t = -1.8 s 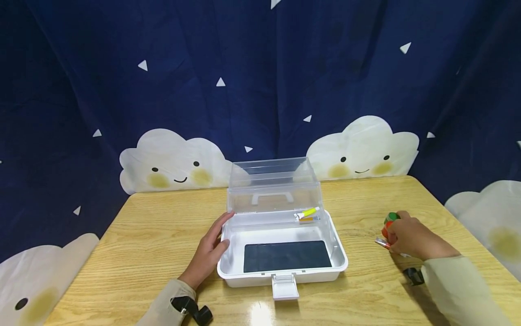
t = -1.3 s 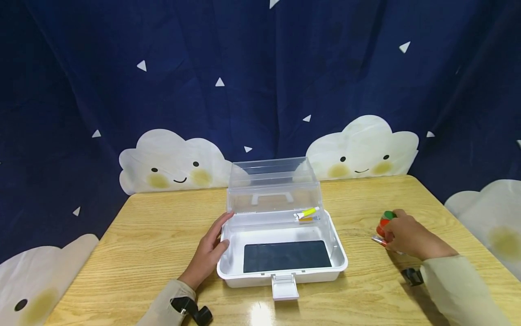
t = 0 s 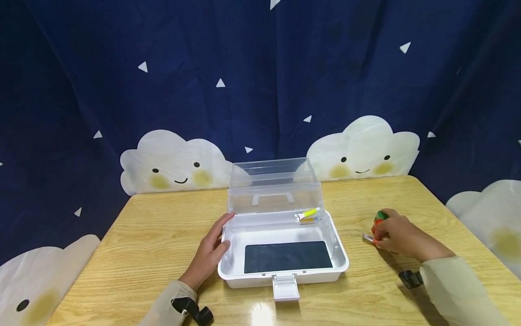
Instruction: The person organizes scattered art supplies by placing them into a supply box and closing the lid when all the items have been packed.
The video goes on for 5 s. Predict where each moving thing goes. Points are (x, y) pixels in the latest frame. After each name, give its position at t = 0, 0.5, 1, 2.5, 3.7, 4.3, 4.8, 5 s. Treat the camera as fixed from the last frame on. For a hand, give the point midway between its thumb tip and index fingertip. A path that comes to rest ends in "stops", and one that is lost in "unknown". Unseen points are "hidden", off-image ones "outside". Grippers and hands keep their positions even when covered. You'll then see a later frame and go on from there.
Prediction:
orange paint tube: (372, 239) (369, 233) (364, 228) (342, 204) (317, 202) (311, 203) (312, 208) (310, 209)
right hand: (378, 243) (374, 237) (370, 233) (347, 208) (321, 205) (316, 207) (316, 211) (316, 213)

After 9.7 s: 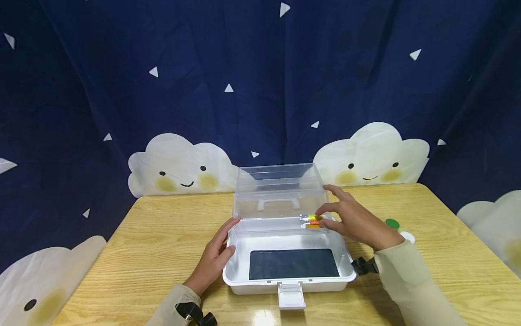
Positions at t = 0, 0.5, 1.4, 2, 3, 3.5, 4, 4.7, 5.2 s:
right hand: (320, 221) (327, 216) (349, 206) (380, 215) (407, 240) (412, 251) (410, 252) stops

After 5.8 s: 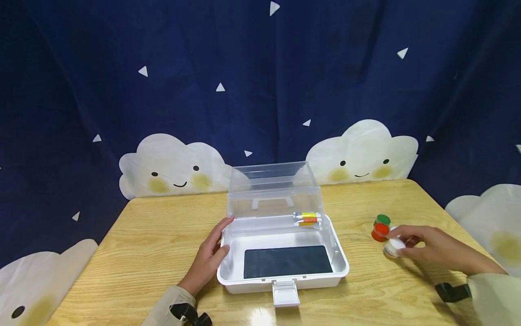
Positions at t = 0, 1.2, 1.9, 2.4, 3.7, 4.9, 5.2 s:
small white-lidded paint jar: (393, 248) (359, 214) (342, 190) (331, 178) (312, 177) (309, 183) (309, 183)
right hand: (395, 244) (361, 212) (344, 188) (334, 176) (315, 177) (308, 183) (308, 183)

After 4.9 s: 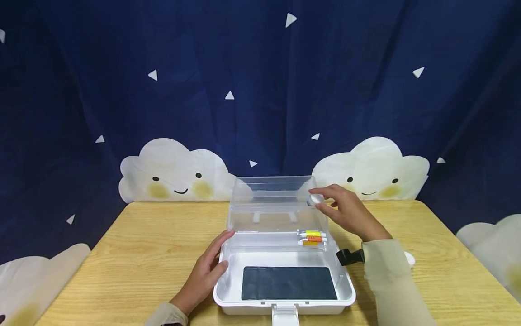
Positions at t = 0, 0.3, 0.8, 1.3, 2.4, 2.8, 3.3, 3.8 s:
right hand: (315, 199) (314, 200) (313, 199) (312, 198) (312, 198) (324, 200) (348, 210) (368, 221)

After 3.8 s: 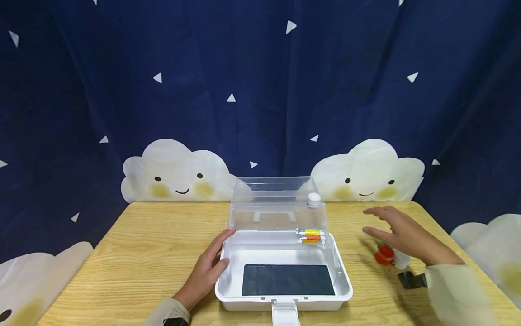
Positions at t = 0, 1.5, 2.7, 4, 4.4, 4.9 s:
small white-lidded paint jar: (401, 260) (401, 260) (401, 258) (404, 249) (399, 243) (388, 234)
right hand: (365, 220) (395, 244) (401, 257) (405, 249) (400, 242) (388, 233)

